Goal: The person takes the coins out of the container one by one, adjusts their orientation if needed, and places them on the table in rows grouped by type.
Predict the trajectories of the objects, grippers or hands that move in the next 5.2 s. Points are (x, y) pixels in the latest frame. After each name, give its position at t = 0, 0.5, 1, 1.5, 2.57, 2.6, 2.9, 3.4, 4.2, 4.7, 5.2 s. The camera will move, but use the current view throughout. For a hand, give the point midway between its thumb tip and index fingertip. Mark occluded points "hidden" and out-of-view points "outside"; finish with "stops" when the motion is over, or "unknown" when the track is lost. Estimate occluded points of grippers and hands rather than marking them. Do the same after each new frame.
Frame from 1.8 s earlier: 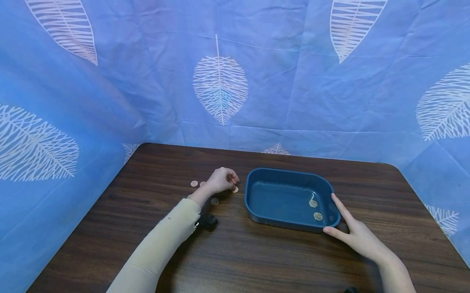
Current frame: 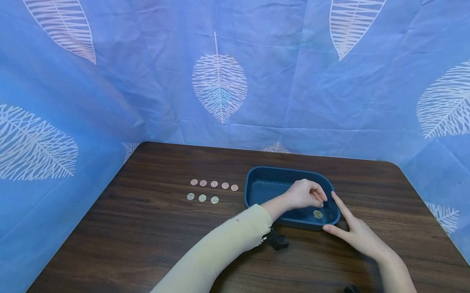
silver coin: (318, 214) (318, 214) (319, 216) (318, 217) (318, 216) (318, 216) (317, 216) (317, 216) (310, 188) (246, 174) (232, 194)
left hand: (330, 203) (330, 210) (328, 215) (326, 216) (325, 216) (325, 216) (324, 216) (324, 216) (317, 187) (254, 173) (238, 192)

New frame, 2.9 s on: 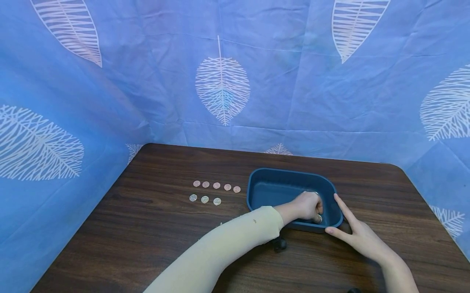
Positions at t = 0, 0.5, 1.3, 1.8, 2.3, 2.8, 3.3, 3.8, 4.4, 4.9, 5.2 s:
silver coin: (319, 218) (320, 218) (312, 189) (248, 175) (234, 196) (230, 202) stops
left hand: (326, 219) (326, 218) (319, 189) (256, 174) (241, 193) (237, 201) (237, 201) (235, 199) (246, 177) (274, 172) (291, 177)

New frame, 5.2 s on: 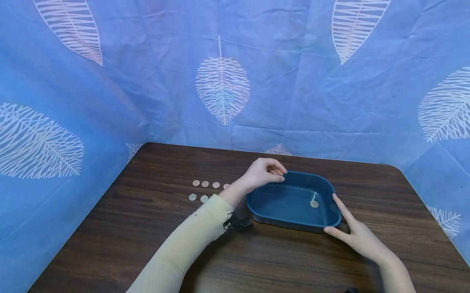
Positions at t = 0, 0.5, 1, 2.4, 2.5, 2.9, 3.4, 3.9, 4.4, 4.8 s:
silver coin: (314, 203) (314, 203) (314, 203) (317, 214) (316, 214) (315, 214) (317, 214) (317, 214) (318, 210) (312, 197)
left hand: (291, 176) (317, 188) (324, 196) (323, 215) (323, 215) (323, 213) (323, 215) (322, 216) (325, 209) (318, 195)

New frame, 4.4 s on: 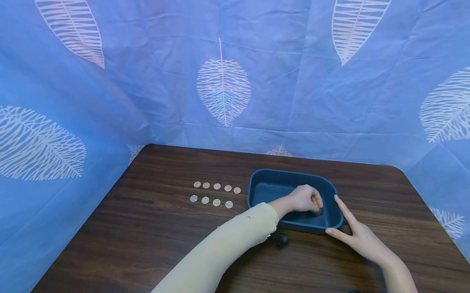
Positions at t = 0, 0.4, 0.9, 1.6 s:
silver coin: (319, 211) (313, 198) (267, 182) (240, 199)
left hand: (327, 210) (319, 196) (274, 180) (247, 196)

